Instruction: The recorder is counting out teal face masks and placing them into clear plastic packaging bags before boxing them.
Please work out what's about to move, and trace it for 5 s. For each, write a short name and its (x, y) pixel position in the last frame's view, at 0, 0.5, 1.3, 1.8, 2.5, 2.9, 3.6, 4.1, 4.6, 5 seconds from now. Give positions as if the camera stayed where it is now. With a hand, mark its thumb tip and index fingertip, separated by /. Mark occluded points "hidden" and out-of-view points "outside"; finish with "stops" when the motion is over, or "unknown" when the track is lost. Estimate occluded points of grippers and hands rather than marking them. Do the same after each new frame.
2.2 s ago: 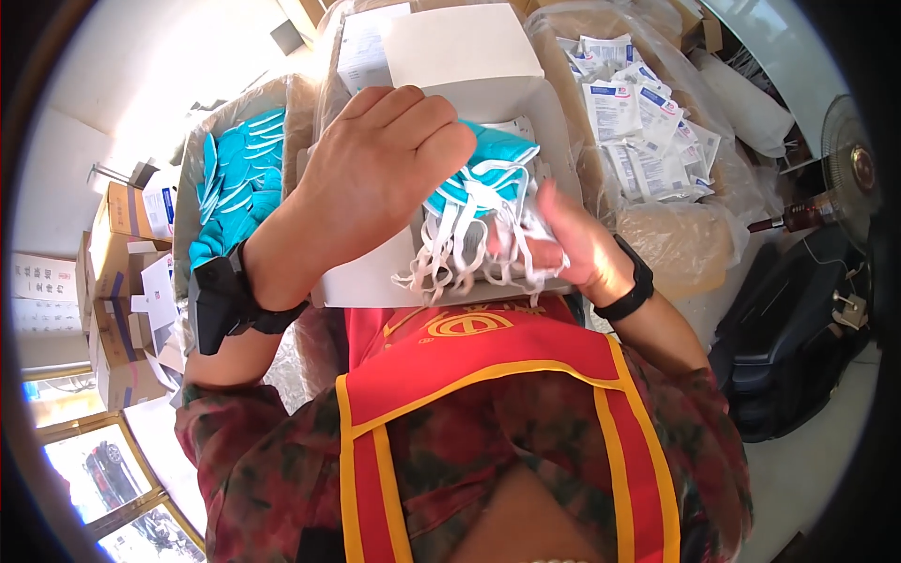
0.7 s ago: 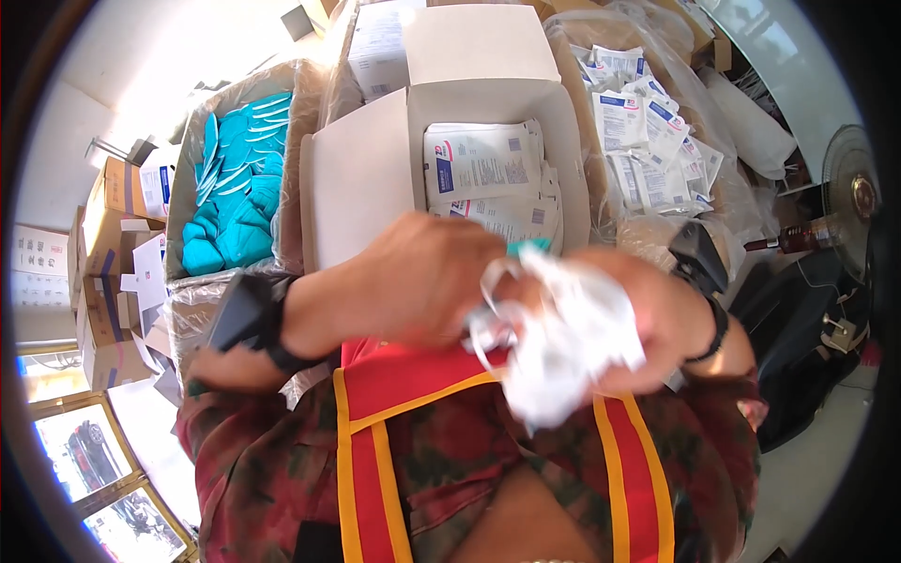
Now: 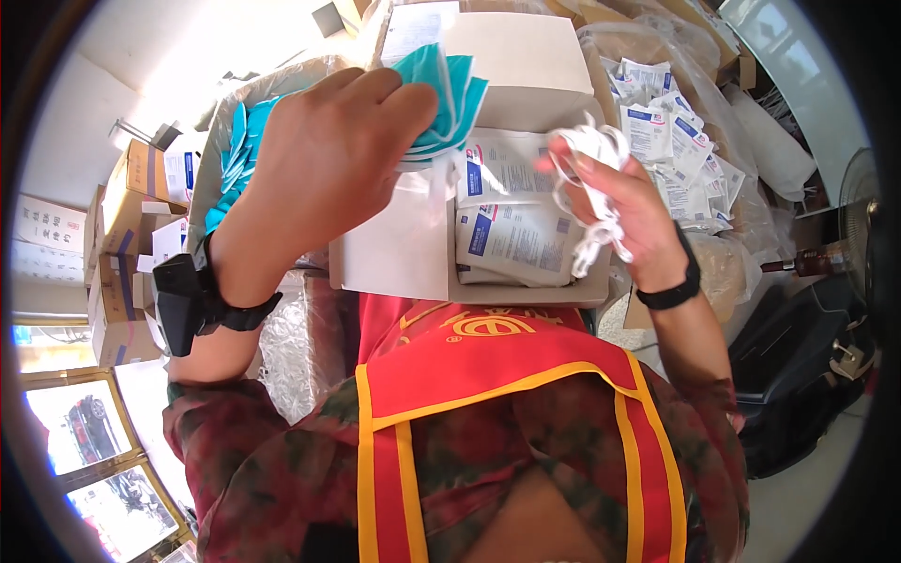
stack of teal face masks: (434, 101) (464, 153) (404, 304) (267, 158) hidden hidden hidden hidden hidden hidden
bundle of white ear loops: (594, 183) (573, 236) (732, 301) (647, 243) (543, 194) (473, 205) (210, 319) hidden hidden hidden
white printed mask packets: (504, 166) (504, 166) (504, 166) (504, 166) (504, 166) (504, 166) (504, 166) (498, 167) (492, 169) (526, 220)
left hand: (384, 140)/(401, 128) (438, 178)/(448, 158) (356, 346)/(364, 319) (250, 152)/(256, 148) (338, 144)/(336, 139) (469, 221)/(463, 151) (207, 327)/(189, 296) (315, 222)/(304, 193) (430, 165)/(421, 140) (482, 199)/(475, 179)
right hand: (577, 154)/(554, 146) (548, 278)/(529, 250) (721, 328)/(698, 292) (667, 213)/(646, 227) (572, 154)/(524, 156) (472, 215)/(441, 206) (491, 142)/(488, 125) (501, 173)/(497, 138) (513, 164)/(507, 145) (513, 207)/(509, 184)

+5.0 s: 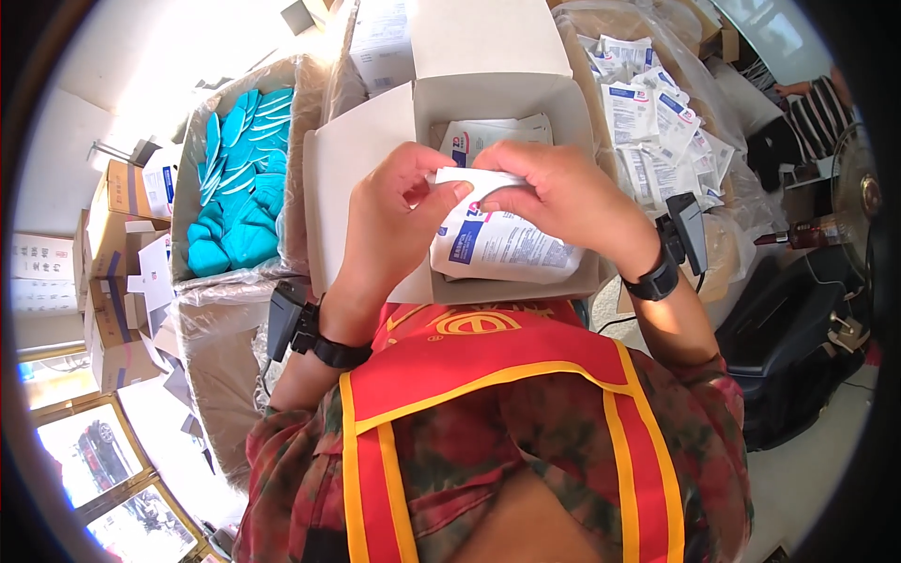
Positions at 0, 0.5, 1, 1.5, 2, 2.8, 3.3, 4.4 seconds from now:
left hand: (460, 195)/(451, 174) (462, 196)/(447, 173) (449, 202)/(448, 192) (450, 179)/(444, 185) (428, 165)/(432, 181) (446, 156)/(439, 159) (428, 157)/(430, 173) (440, 138)/(440, 143)
right hand: (493, 201)/(487, 178) (497, 199)/(498, 177) (481, 212)/(486, 195) (462, 203)/(480, 189) (459, 194)/(468, 189) (475, 179)/(480, 160) (466, 214)/(460, 207) (490, 204)/(492, 197)

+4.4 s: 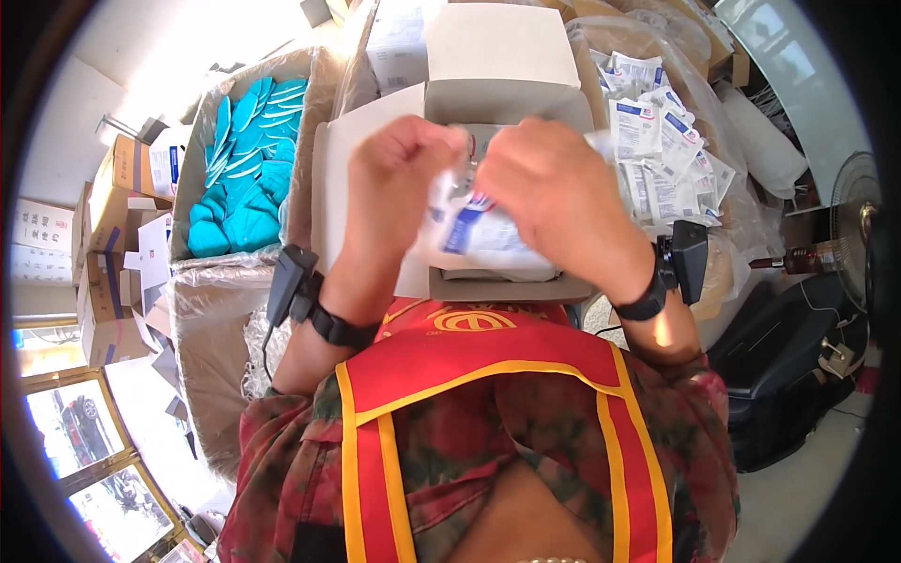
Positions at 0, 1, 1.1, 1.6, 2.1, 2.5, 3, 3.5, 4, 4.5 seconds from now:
white printed mask packets: (493, 228) (481, 250) (484, 254) (496, 209) (501, 239) (503, 208) (513, 249) (527, 273) (555, 282) (630, 214)
teal folded face mask: hidden (474, 259) (477, 257) (498, 196) (498, 217) (439, 200) (227, 268) (415, 295) (420, 297) (341, 251)
teal folded face mask: hidden hidden hidden hidden hidden hidden (549, 160) (538, 175) (456, 128) (386, 97)
left hand: (450, 136)/(450, 141) (397, 153)/(386, 158) (401, 154)/(388, 158) (394, 191)/(417, 151) (437, 258)/(469, 211) (379, 224)/(395, 192) (165, 166)/(189, 162) (464, 227)/(481, 207) (460, 241)/(479, 222) (299, 146)/(302, 127)
right hand: (494, 202)/(496, 194) (537, 249)/(516, 216) (536, 274)/(508, 231) (563, 202)/(530, 172) (556, 222)/(516, 180) (573, 203)/(546, 167) (572, 226)/(549, 214) (566, 235)/(544, 224) (536, 249)/(527, 236) (658, 214)/(656, 199)

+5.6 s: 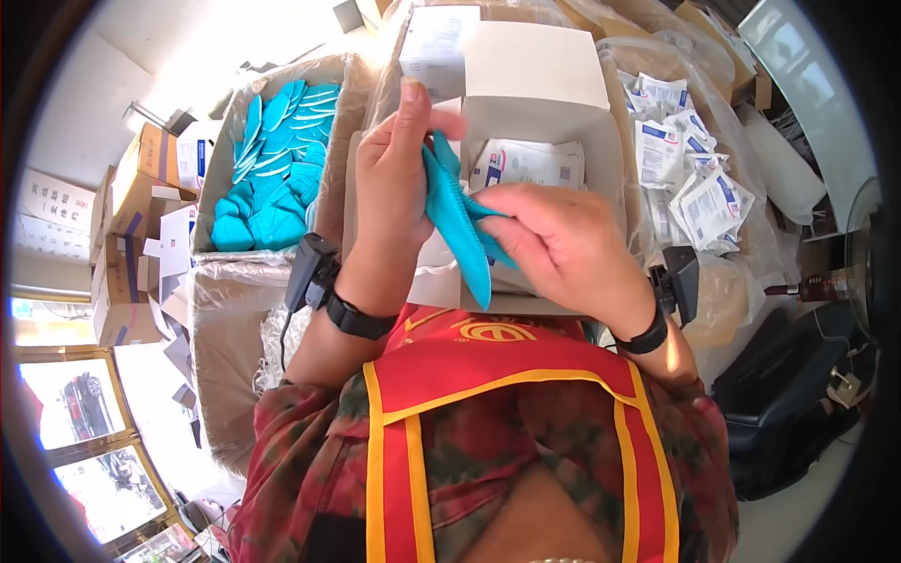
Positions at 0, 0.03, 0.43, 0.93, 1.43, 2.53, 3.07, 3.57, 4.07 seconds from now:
teal folded face mask: (456, 232) (456, 234) (442, 179) (243, 259) (373, 265) (393, 267) (427, 284) (421, 306) (428, 302)
teal folded face mask: (486, 232) (484, 234) (446, 170) (247, 254) (376, 263) (397, 264) (433, 285) (426, 307) (433, 303)
white printed mask packets: (528, 166) (528, 166) (528, 166) (528, 166) (525, 178) (521, 165) (526, 249) (540, 251) (532, 265)
left hand: (404, 83)/(448, 126) (404, 86)/(445, 143) (360, 90)/(401, 144) (167, 163)/(191, 191) (366, 153)/(366, 190) (400, 156)/(396, 179) (493, 245)/(501, 204) (490, 289)/(517, 250) (486, 264)/(477, 254)
right hand: (495, 230)/(491, 192) (481, 242)/(477, 203) (502, 198)/(482, 163) (521, 178)/(518, 165) (528, 179)/(530, 149) (539, 144)/(538, 141) (568, 229)/(566, 223) (582, 259)/(574, 254) (573, 252)/(575, 249)

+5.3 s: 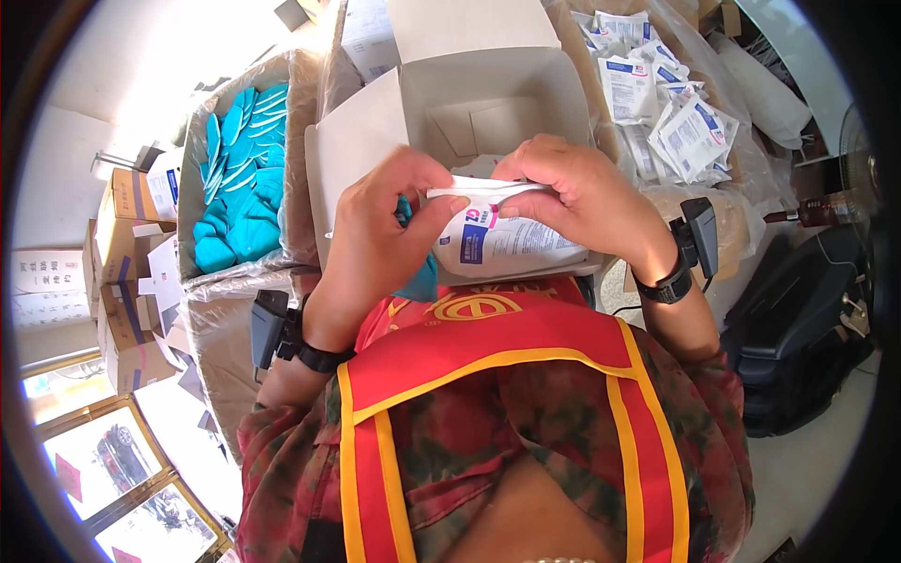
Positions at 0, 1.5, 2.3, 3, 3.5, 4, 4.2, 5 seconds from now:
teal folded face mask: (417, 270) (351, 212) (395, 304) (348, 254) (396, 234) (317, 216) (354, 225) (407, 223)
teal folded face mask: (421, 270) (356, 212) (400, 305) (354, 253) (401, 234) (323, 214) (360, 223) (413, 223)
white printed mask packets: (504, 229) (512, 170) (520, 249) (465, 150) (530, 183) (713, 121) (693, 75) (648, 53)
pair of teal face masks: hidden hidden hidden (454, 74) (534, 114) (358, 76) (429, 103) (497, 104)
left hand: (456, 211)/(448, 186) (369, 112)/(363, 108) (453, 228)/(472, 182) (363, 160)/(370, 125) (438, 155)/(449, 129) (300, 119)/(294, 110) (360, 128)/(352, 113) (462, 132)/(451, 112)
right hand: (510, 211)/(502, 187) (557, 165)/(587, 147) (498, 194)/(488, 179) (698, 165)/(693, 168) (603, 166)/(600, 156) (714, 149)/(721, 136) (700, 101)/(703, 97) (534, 109)/(536, 73)

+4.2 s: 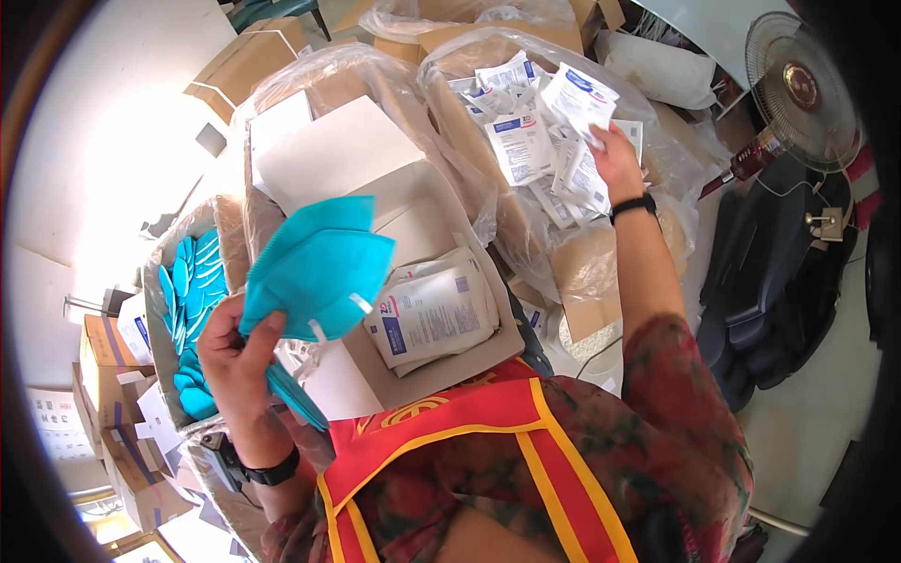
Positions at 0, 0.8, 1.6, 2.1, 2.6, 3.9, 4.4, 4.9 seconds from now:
teal folded face mask: (293, 394) (330, 386) (298, 370) (312, 344) (281, 306) (301, 421) (307, 420) (335, 414)
teal folded face mask: (297, 391) (334, 385) (301, 366) (313, 340) (280, 301) (307, 417) (312, 417) (342, 412)
white printed mask packets: (580, 101) (523, 108) stops
pair of teal face masks: (318, 270) (366, 265) (359, 254) (315, 332) (280, 297) (318, 411) (323, 410) (355, 404)
white printed mask packets: (429, 312) (429, 312) (429, 312) (429, 312) (429, 312) (437, 314) (429, 323) (377, 321)
left hand: (271, 313)/(260, 301) (346, 301)/(333, 282) (200, 272)/(248, 251) (225, 239)/(262, 262) (190, 251)/(224, 251) (275, 348)/(276, 366) (284, 349)/(283, 364) (358, 359)/(349, 346)
right hand: (593, 126)/(596, 118) (399, 256)/(390, 222) (393, 258)/(372, 228) (331, 356)/(277, 323) (311, 313)/(252, 261) (421, 297)/(405, 280) (423, 313)/(402, 306) (423, 322)/(389, 329)

